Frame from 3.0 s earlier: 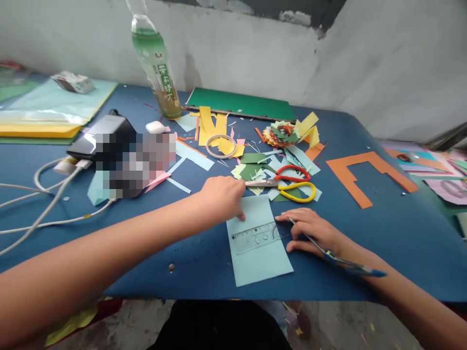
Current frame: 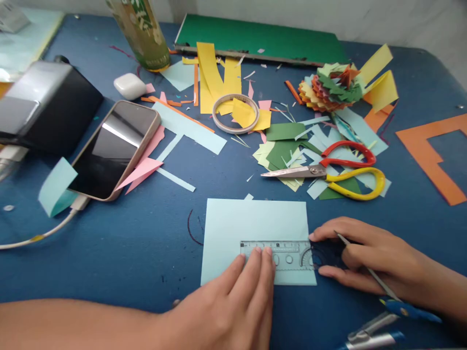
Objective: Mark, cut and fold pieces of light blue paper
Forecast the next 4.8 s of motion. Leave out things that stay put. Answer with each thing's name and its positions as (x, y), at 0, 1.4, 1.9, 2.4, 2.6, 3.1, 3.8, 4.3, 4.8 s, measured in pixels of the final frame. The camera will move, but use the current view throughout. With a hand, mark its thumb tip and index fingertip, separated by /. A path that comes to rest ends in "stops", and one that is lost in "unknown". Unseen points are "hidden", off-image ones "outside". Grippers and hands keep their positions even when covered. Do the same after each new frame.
light blue rectangular paper sheet: (258, 240) (258, 240) (258, 240) (258, 240) (258, 240) (258, 240) (258, 240) (256, 236) (247, 264)
clear plastic ruler: (305, 255) (310, 256) (310, 256) (310, 256) (310, 256) (310, 256) (310, 256) (315, 261) (309, 262)
blue and silver drawing compass with pen: (390, 309) (289, 216) (299, 230) (326, 223) (327, 220) (329, 217) (330, 211) outside (404, 314)
left hand: (261, 308)/(275, 277) (259, 312)/(277, 274) (275, 312)/(279, 268) (278, 316)/(278, 271) (273, 309)/(278, 268) (275, 319)/(276, 269) (266, 301)/(282, 272) (249, 238)/(241, 201) (241, 270)/(211, 267)
right hand: (327, 269)/(357, 274) (236, 227)/(275, 246) (246, 233)/(282, 254) (269, 224)/(307, 243) (272, 221)/(309, 242) (274, 220)/(310, 240) (281, 223)/(300, 249) (389, 294)/(382, 283) (359, 283)/(366, 282)

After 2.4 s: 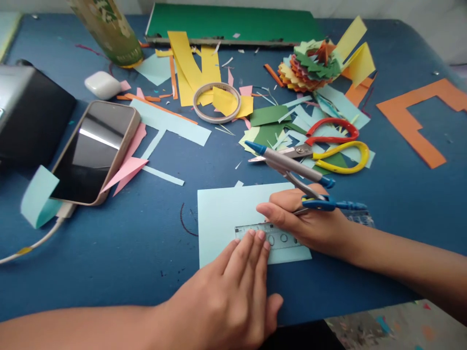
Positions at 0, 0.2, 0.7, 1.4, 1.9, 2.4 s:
light blue rectangular paper sheet: (252, 224) (252, 224) (252, 224) (252, 224) (250, 222) (243, 249)
blue and silver drawing compass with pen: (310, 196) (311, 194) (313, 191) (314, 185) outside (392, 273)
left hand: (275, 292)/(271, 250) (270, 286)/(272, 248) (273, 295)/(270, 249) (264, 281)/(276, 251) (242, 223)/(229, 189) (234, 253)/(204, 255)
right hand: (257, 206)/(295, 219) (260, 202)/(297, 218) (262, 201)/(298, 216) (267, 202)/(289, 226) (374, 254)/(369, 247) (349, 251)/(355, 249)

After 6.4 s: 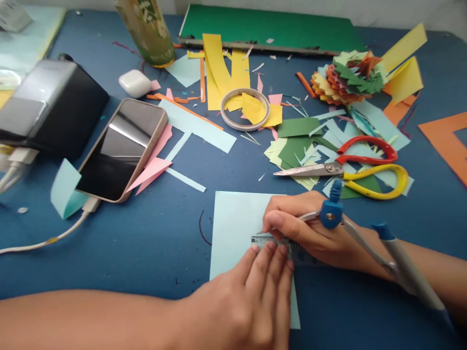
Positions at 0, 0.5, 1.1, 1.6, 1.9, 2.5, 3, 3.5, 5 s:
light blue rectangular paper sheet: (252, 253) (252, 253) (252, 253) (252, 253) (249, 259) (256, 259) (244, 258) (252, 244) (252, 244)
clear plastic ruler: (314, 255) (314, 255) (314, 255) (356, 263) (368, 258) (368, 258) (368, 258) (388, 256) (315, 272)
blue and silver drawing compass with pen: (343, 222) (343, 252) (392, 257) (435, 193) (424, 233) (431, 230) (455, 249) hidden outside
left hand: (276, 306)/(293, 270) (282, 309)/(295, 270) (279, 303)/(293, 266) (311, 332)/(326, 295) (281, 251)/(282, 204) (269, 232)/(234, 231) (222, 292)/(185, 290) (322, 265)/(311, 229) (290, 330)/(294, 291)
right hand: (265, 214)/(278, 238) (261, 237)/(275, 253) (304, 237)/(307, 253) (377, 225)/(407, 256) (410, 263)/(466, 284) (443, 257)/(451, 258) outside unknown

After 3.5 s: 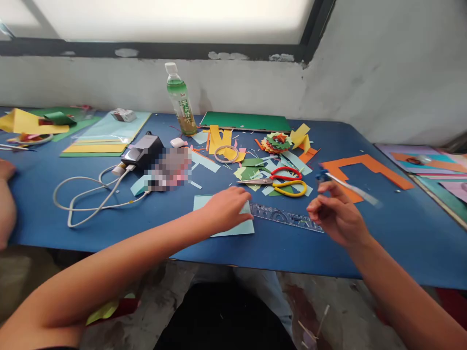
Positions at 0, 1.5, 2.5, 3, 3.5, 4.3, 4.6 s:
clear plastic ruler: (286, 218) (252, 228) (254, 226) (256, 224) (253, 221) stops
blue and silver drawing compass with pen: (330, 178) (295, 167) (242, 179) (240, 182) (241, 183) (237, 195) (238, 197)
left hand: (248, 214)/(246, 202) (230, 241)/(237, 231) (236, 248)/(247, 229) (243, 265)/(246, 226) (240, 253)/(246, 225) (236, 245)/(245, 228) (236, 244)/(244, 227)
right hand: (315, 196)/(317, 193) (273, 168)/(283, 178) (222, 181)/(225, 199) (219, 184)/(224, 202) (219, 185)/(225, 203) (209, 202)/(222, 210) (211, 203)/(224, 211)

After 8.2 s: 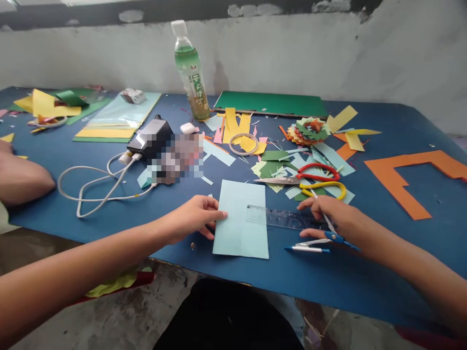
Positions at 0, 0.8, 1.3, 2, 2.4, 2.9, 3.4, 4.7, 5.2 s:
clear plastic ruler: (286, 219) (279, 219) (277, 217) (273, 209) (273, 207) (272, 207) (267, 205) (278, 212) (279, 215)
blue and silver drawing compass with pen: (328, 239) (286, 219) (285, 218) (285, 208) (284, 209) (284, 209) (277, 206) (307, 247) (298, 240)
left hand: (232, 216)/(223, 219) (243, 190)/(245, 188) (244, 189)/(245, 188) (244, 189)/(245, 188) (244, 188)/(245, 188) (244, 188)/(245, 188) (244, 189)/(245, 188) (241, 224)/(251, 226) (241, 238)/(253, 234)
right hand: (303, 228)/(319, 221) (253, 225)/(256, 224) (255, 222)/(257, 222) (252, 213)/(256, 212) (254, 208)/(255, 209) (254, 208)/(255, 209) (252, 206)/(254, 209) (272, 227)/(276, 236) (274, 230)/(275, 240)

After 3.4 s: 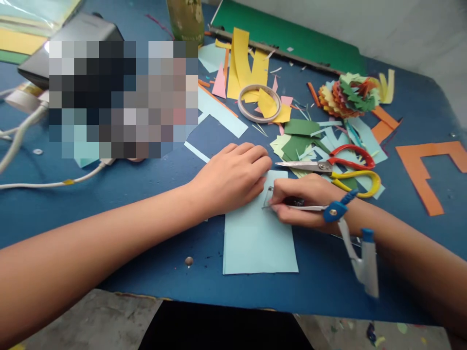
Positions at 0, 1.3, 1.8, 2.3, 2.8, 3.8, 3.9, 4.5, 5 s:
clear plastic ruler: (306, 207) (323, 215) (316, 216) (316, 217) (316, 216) (322, 211) (320, 217) stops
blue and silver drawing compass with pen: (339, 217) (363, 270) (339, 253) (345, 257) (346, 257) (411, 188) (392, 192) (361, 207) (361, 232)
left hand: (265, 177)/(263, 174) (275, 242)/(278, 236) (266, 255)/(277, 244) (273, 252)/(277, 241) (271, 257)/(279, 243) (278, 253)/(283, 238) (276, 263)/(287, 239) (274, 266)/(288, 235) (273, 259)/(288, 233)
right hand: (283, 207)/(289, 214) (302, 233)/(304, 244) (301, 235)/(299, 246) (300, 234)/(299, 244) (301, 233)/(302, 244) (374, 185)/(307, 214) (327, 185)/(301, 212) (291, 197)/(300, 217) (287, 208)/(299, 225)

